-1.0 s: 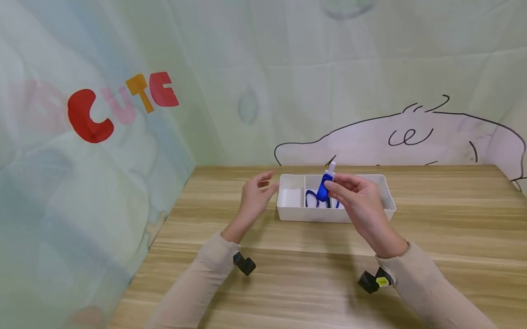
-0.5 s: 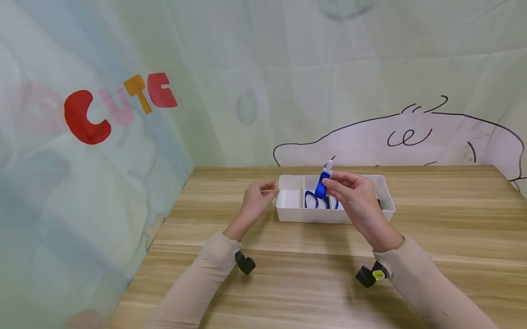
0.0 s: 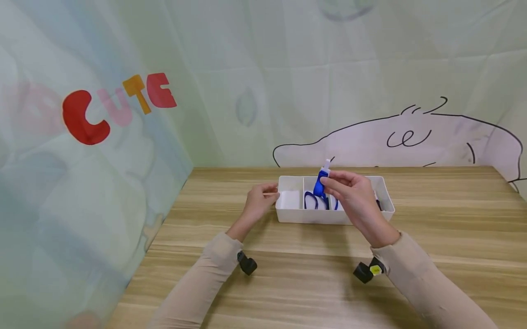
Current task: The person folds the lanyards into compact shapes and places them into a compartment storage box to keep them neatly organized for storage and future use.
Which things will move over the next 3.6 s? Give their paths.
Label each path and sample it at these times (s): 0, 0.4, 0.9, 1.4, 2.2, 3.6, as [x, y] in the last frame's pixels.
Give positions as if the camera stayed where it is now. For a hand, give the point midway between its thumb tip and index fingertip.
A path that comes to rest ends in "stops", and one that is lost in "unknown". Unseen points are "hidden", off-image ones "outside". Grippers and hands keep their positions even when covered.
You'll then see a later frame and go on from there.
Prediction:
folded blue lanyard with clear clip: [321, 181] [319, 179] [311, 177] [298, 180] [290, 187] hidden
right hand: [313, 177] [309, 174] [302, 172] [289, 175] [281, 184] unknown

